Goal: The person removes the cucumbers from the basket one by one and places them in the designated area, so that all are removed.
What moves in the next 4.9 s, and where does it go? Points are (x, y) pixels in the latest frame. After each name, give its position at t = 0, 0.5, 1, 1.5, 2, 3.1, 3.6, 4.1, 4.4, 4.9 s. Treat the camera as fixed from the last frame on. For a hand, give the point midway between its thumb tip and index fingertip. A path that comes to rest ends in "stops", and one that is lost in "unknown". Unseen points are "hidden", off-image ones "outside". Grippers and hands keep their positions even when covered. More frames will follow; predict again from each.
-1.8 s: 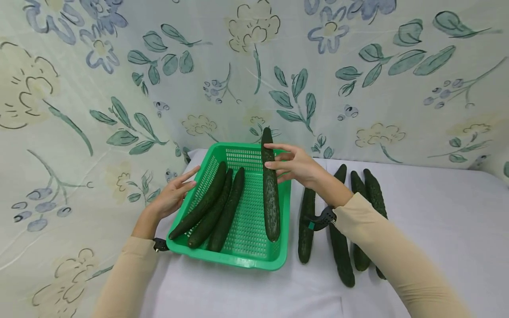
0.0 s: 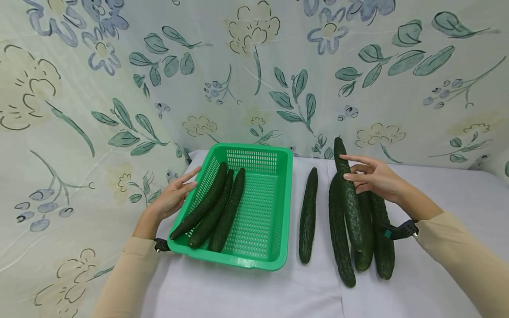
bumpy dark green cucumber: (350, 194) (363, 201) (381, 208) (397, 214) (406, 220) (401, 224) stops
right hand: (347, 165) (362, 172) (380, 181) (393, 187) (404, 192) (399, 196) (399, 197) (404, 192) (405, 182) (392, 167)

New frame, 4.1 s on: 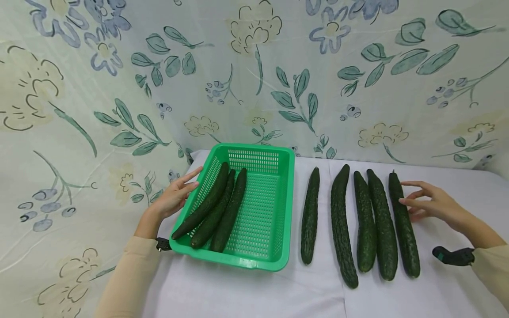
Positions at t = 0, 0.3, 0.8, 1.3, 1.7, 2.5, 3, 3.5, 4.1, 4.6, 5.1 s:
right hand: (407, 192) (408, 182) (395, 167) (360, 154) (338, 145) (288, 138) (262, 149) (241, 163) (236, 179) (235, 187) (235, 193)

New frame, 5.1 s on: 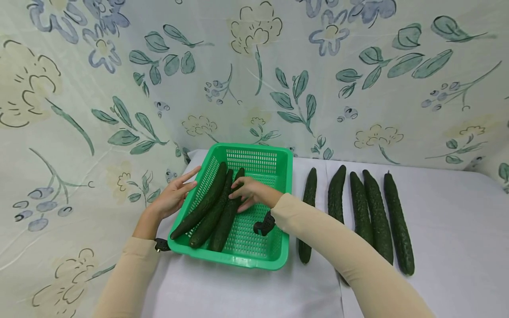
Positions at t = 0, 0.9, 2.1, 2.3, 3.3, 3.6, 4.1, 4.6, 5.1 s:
thick dark green cucumber: (228, 210) (228, 211) (228, 207) (230, 205) (250, 195) (261, 194) (280, 193) (295, 195) (313, 200)
right hand: (233, 193) (233, 193) (234, 184) (235, 181) (254, 168) (264, 166) (281, 164) (296, 165) (312, 169)

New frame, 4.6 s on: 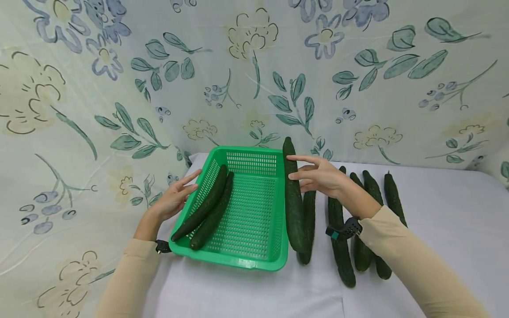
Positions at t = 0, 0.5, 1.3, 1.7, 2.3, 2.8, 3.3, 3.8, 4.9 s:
thick dark green cucumber: (293, 196) (311, 201) (343, 204) (365, 205) (401, 210) (419, 215) (425, 222) (426, 227) (420, 228)
right hand: (294, 166) (310, 171) (342, 175) (365, 176) (404, 181) (417, 185) (423, 191) (424, 197) (416, 200)

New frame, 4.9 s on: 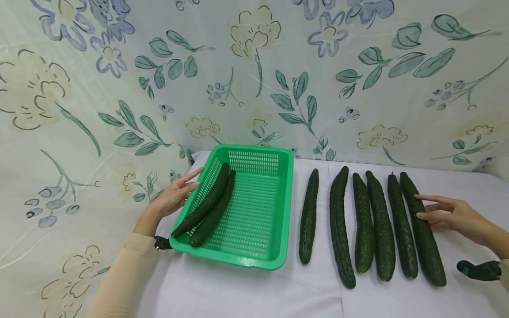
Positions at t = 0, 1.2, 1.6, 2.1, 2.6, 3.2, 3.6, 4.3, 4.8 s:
right hand: (421, 202) (416, 184) (392, 174) (362, 168) (332, 164) (303, 162) (282, 162) (246, 164) (227, 172)

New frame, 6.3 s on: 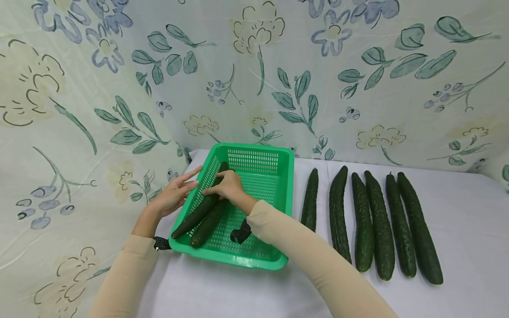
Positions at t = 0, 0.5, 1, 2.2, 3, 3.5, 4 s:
slightly curved dark green cucumber: (207, 204) (208, 203) (208, 201) (208, 197) (221, 184) (233, 181) (250, 181)
right hand: (213, 182) (214, 181) (213, 179) (215, 174) (228, 161) (240, 156) (258, 155)

